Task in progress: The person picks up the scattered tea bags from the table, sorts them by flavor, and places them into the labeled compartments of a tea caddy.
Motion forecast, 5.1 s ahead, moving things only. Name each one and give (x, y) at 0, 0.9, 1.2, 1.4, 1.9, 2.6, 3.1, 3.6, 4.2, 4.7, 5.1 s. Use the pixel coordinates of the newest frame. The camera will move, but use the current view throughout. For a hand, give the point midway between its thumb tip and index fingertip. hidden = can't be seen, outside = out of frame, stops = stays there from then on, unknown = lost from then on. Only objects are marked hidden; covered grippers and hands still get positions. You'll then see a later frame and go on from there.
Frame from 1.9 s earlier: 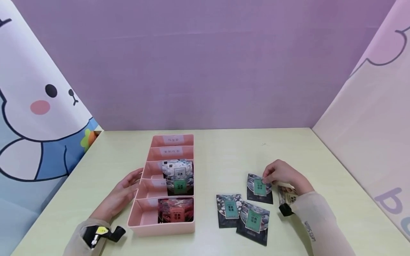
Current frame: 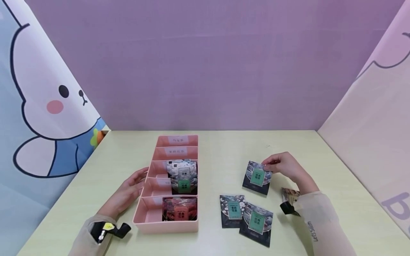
dark tea bag with green label: (258, 178) (240, 166) (235, 163) (231, 161) (216, 160) (193, 162) (180, 177) (183, 184) stops
right hand: (262, 167) (246, 155) (241, 152) (238, 150) (223, 149) (201, 150) (186, 165) (188, 175) (190, 173) (213, 170) (234, 173)

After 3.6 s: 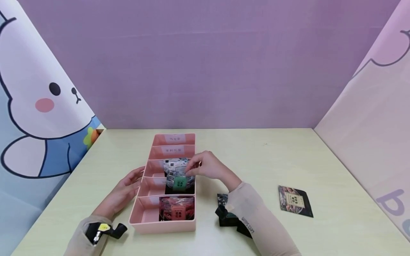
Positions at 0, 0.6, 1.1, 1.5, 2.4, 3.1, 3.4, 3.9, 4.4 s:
floral tea bag with teal label: (226, 211) (226, 211) (226, 211) (226, 211) (226, 211) (231, 205) (230, 200) (230, 184) (217, 157)
right hand: (184, 174) (187, 172) (210, 169) (231, 171) (238, 193) (239, 191) (239, 186) (240, 170) (228, 145)

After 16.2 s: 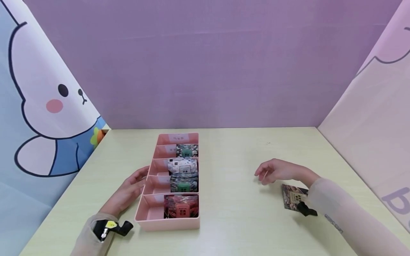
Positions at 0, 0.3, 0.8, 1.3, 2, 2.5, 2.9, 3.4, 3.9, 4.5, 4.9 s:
dark tea bag with cream label: (297, 198) (297, 198) (299, 199) (299, 202) (293, 207) (276, 198) (256, 184) (240, 169) (225, 150) (211, 135) (200, 130)
right hand: (258, 180) (268, 180) (280, 187) (284, 193) (284, 194) (276, 185) (263, 174) (249, 160) (237, 144) (223, 130) (212, 126)

